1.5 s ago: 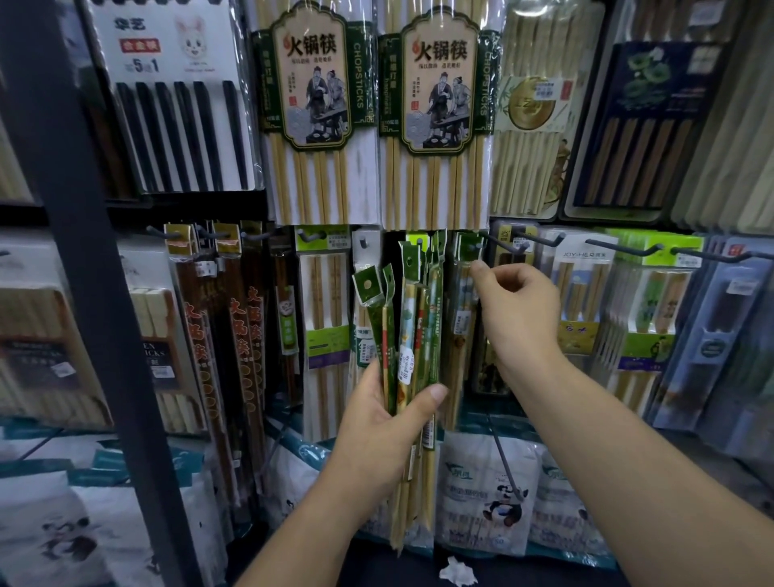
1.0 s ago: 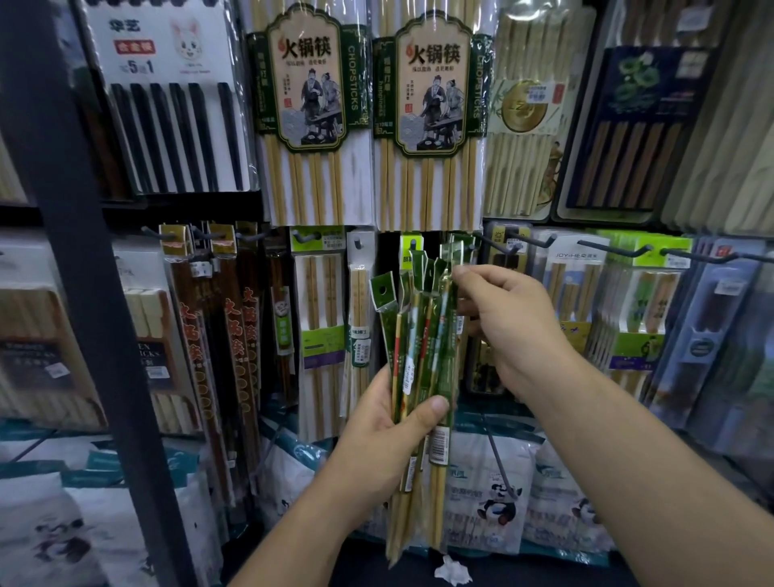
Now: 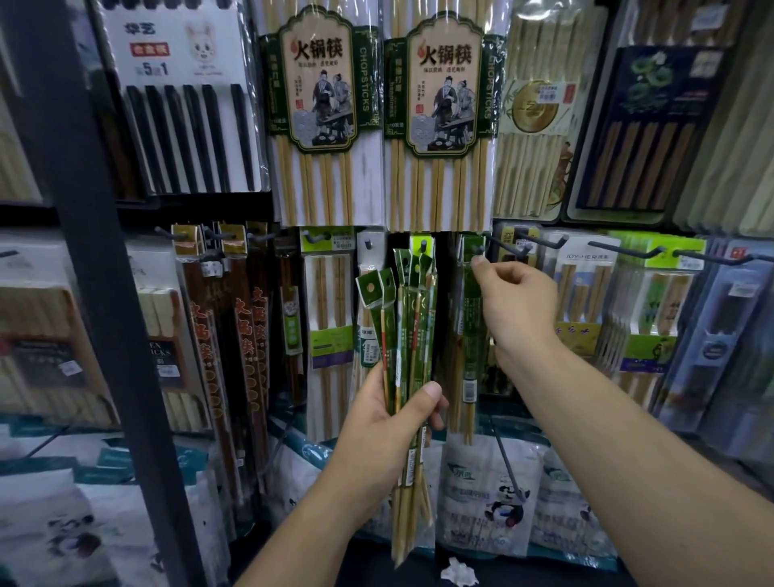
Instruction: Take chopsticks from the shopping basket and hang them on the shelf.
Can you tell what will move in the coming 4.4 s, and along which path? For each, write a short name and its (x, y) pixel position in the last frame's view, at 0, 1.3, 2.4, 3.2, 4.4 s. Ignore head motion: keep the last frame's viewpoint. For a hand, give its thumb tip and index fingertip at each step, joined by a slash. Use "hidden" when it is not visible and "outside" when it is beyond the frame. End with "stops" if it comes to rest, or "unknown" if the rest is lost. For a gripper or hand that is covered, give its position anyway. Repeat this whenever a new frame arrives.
green chopstick pack: hidden (471, 363) (463, 335) hidden hidden
green chopstick pack: hidden hidden (432, 393) (471, 357) hidden
left hand: (436, 387)/(435, 379) (425, 386)/(429, 386) (449, 391)/(441, 388) (427, 372)/(423, 391) (415, 374)/(425, 394)
right hand: (480, 254)/(472, 275) (485, 255)/(482, 280) (458, 284)/(453, 297) (487, 261)/(482, 290) (491, 254)/(482, 280)

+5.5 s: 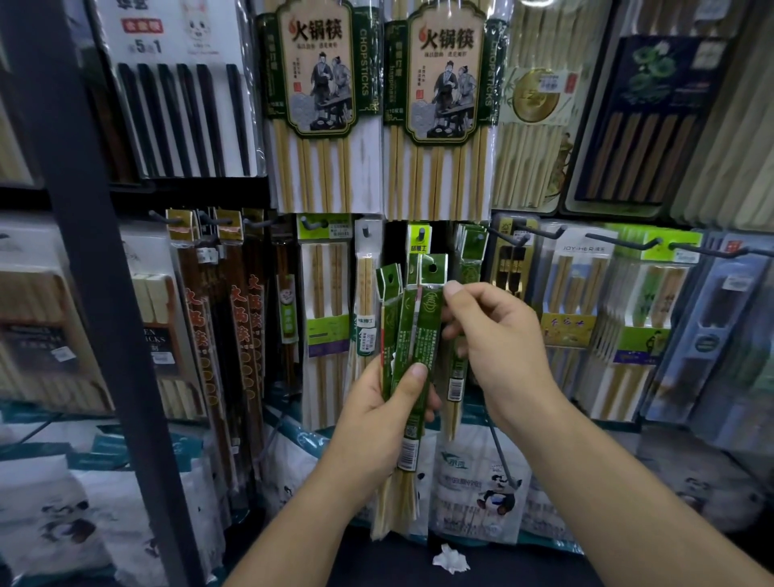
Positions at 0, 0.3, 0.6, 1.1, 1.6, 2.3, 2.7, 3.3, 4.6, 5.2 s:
bunch of green chopstick packs: (397, 390) (404, 388) (412, 393) (422, 394) (421, 398) (416, 399) (419, 399) (420, 401) (424, 404) (496, 354)
green chopstick pack: (418, 381) (439, 382) (513, 361) (513, 352) (498, 324) hidden hidden hidden hidden hidden
green chopstick pack: hidden hidden hidden hidden (439, 389) (502, 353) (511, 349) (500, 325) hidden hidden
green chopstick pack: hidden hidden hidden hidden hidden hidden hidden (439, 407) (501, 339) hidden
left hand: (423, 368)/(431, 362) (436, 369)/(447, 368) (440, 370)/(436, 389) (450, 372)/(446, 381) (446, 361)/(454, 380) (428, 360)/(444, 380) (438, 366)/(455, 377) (449, 368)/(458, 367) (437, 369)/(439, 383) (504, 341)/(510, 340)
right hand: (444, 284)/(433, 301) (468, 281)/(457, 294) (533, 245)/(521, 277) (534, 242)/(521, 271) (527, 265)/(522, 281) (532, 250)/(525, 270) (537, 242)/(526, 271) (508, 271)/(502, 286) (536, 251)/(530, 266) (531, 240)/(521, 263)

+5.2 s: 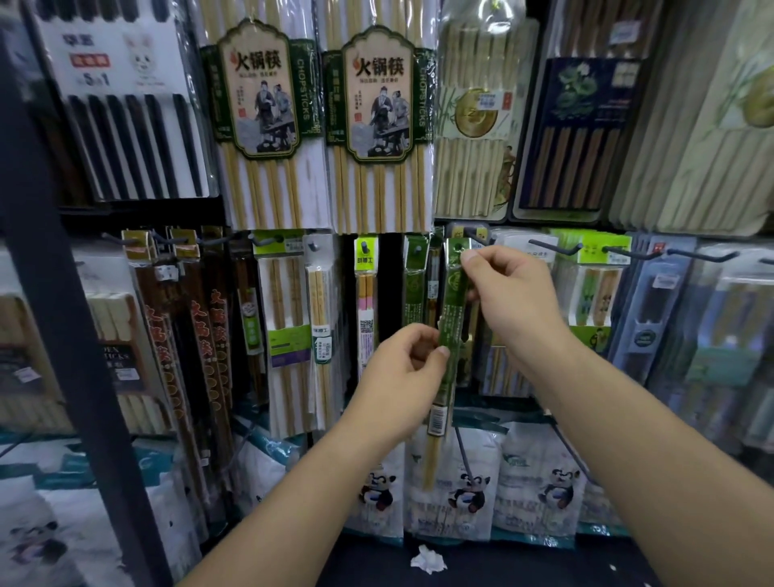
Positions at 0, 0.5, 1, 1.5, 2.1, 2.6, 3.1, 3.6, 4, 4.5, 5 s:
bunch of green chopstick packs: (445, 357) (450, 357) (448, 346) (454, 324) hidden hidden hidden hidden hidden hidden hidden
left hand: (445, 344)/(449, 344) (453, 347)/(453, 346) (451, 345)/(438, 344) (325, 544)/(324, 554) outside outside outside outside outside outside outside
right hand: (466, 250)/(456, 271) (467, 252)/(462, 275) (458, 263)/(461, 280) (397, 553)/(403, 563) outside outside outside outside outside outside outside

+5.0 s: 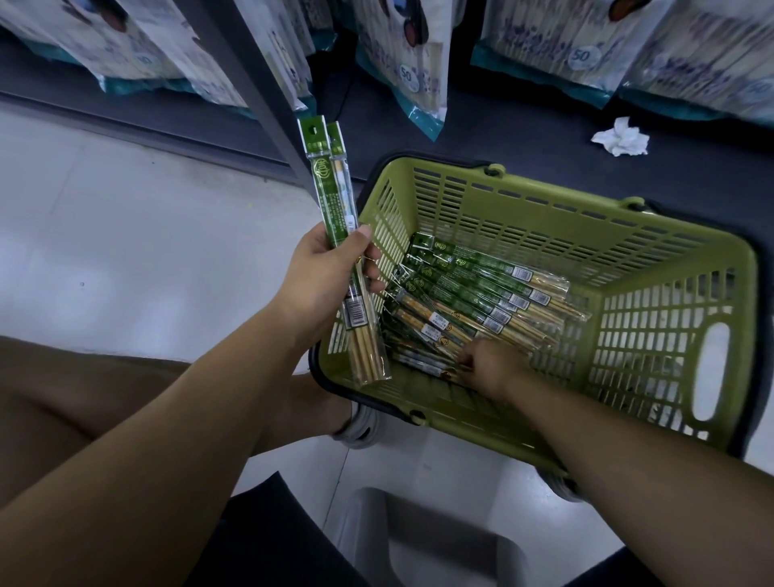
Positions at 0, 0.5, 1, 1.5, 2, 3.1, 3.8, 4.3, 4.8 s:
second bunch of green chopstick packs: (346, 254) (364, 261) (388, 271) (355, 261) (354, 259) (549, 186) hidden hidden hidden
left hand: (366, 230)/(364, 238) (377, 232)/(381, 239) (405, 245)/(412, 245) (377, 235)/(369, 238) (377, 234)/(367, 234) (742, 104)/(591, 60) unknown
right hand: (454, 376)/(459, 366) (454, 292)/(461, 289) (397, 287)/(432, 313) (455, 347)/(460, 325) (457, 345)/(462, 342) (690, 138)/(686, 167) unknown

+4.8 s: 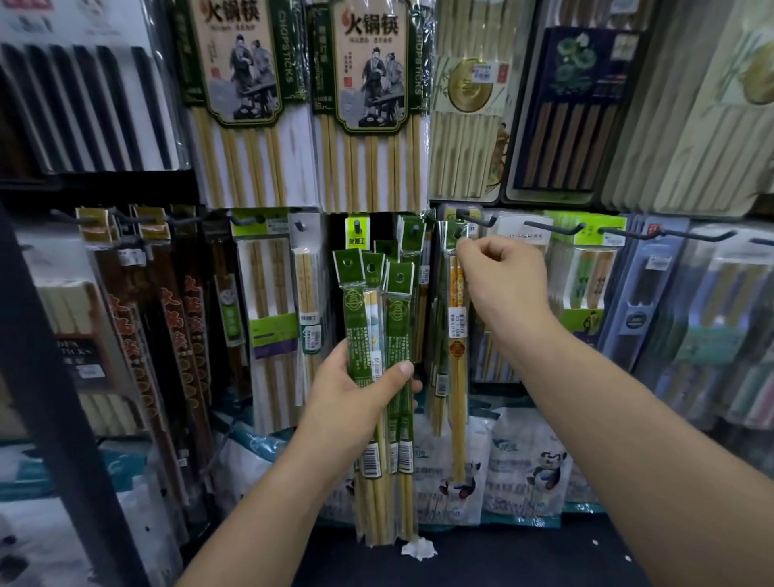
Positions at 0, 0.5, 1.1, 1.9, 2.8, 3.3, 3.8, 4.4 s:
second bunch of green chopstick packs: (380, 393) (379, 398) (371, 400) (375, 398) (365, 400) (370, 402) (375, 404) (374, 409)
orange-patterned chopstick pack: (458, 351) (445, 321) hidden hidden hidden hidden hidden hidden
green chopstick pack: (402, 393) (411, 398) (444, 363) (449, 324) hidden hidden hidden hidden
green chopstick pack: hidden hidden (391, 400) (399, 398) (456, 345) (449, 335) (444, 334) hidden
red-patterned chopstick pack: hidden hidden hidden hidden (384, 377) (389, 381) (406, 377) (452, 339)
left hand: (416, 366)/(380, 351) (417, 367)/(411, 341) (402, 366)/(385, 351) (410, 370)/(396, 351) (395, 359)/(385, 352) (405, 367)/(398, 355) (421, 372)/(408, 347) (396, 349)/(394, 359)
right hand: (468, 244)/(477, 280) (431, 279)/(422, 294) (467, 241)/(451, 257) (454, 256)/(447, 283) (475, 227)/(468, 256) (468, 239)/(465, 262) (436, 263)/(420, 290) (469, 229)/(460, 253)

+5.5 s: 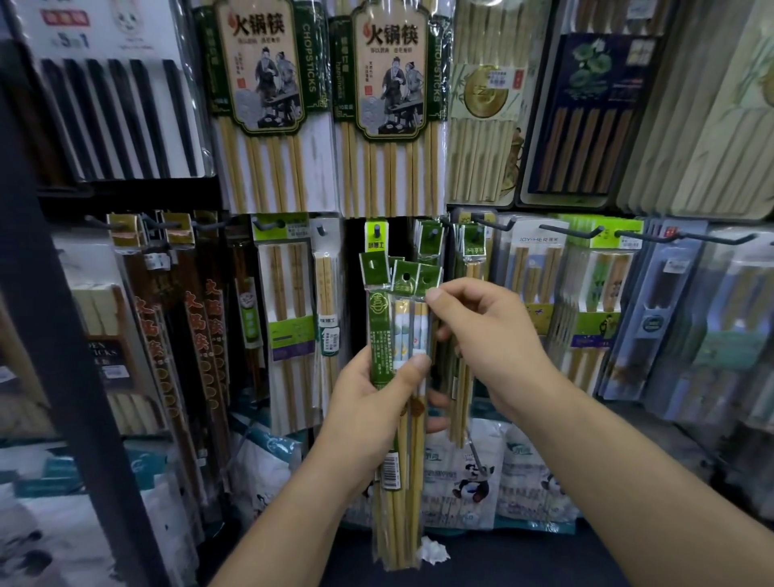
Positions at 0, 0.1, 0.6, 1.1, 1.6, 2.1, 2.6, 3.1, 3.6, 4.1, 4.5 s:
second bunch of green chopstick packs: (392, 405) (390, 405) (386, 403) (383, 408) (393, 408) (381, 406) (378, 401) (395, 401) (400, 395) (392, 391) (392, 389)
blue-patterned chopstick pack: (418, 403) (425, 403) (471, 351) (483, 351) (462, 347) hidden hidden hidden hidden hidden hidden
blue-patterned chopstick pack: hidden hidden hidden hidden (413, 406) (468, 359) (476, 354) (466, 339) (466, 339) hidden hidden
blue-patterned chopstick pack: hidden hidden hidden hidden hidden (385, 406) (387, 405) (405, 394) (417, 393) (472, 352) (472, 354)
left hand: (427, 360)/(426, 344) (421, 352)/(422, 344) (418, 350)/(416, 382) (408, 358)/(401, 377) (433, 362)/(429, 350) (397, 343)/(406, 377) (405, 342)/(396, 349) (412, 348)/(417, 352) (423, 353)/(431, 349) (398, 352)/(416, 356) (402, 350)/(420, 352)
right hand: (429, 290)/(423, 303) (437, 286)/(430, 302) (490, 233)/(480, 259) (484, 241)/(481, 273) (428, 288)/(424, 304) (483, 240)/(470, 263) (486, 244)/(485, 271) (450, 269)/(449, 291) (435, 280)/(430, 294) (490, 234)/(483, 260) (486, 246)/(487, 275)

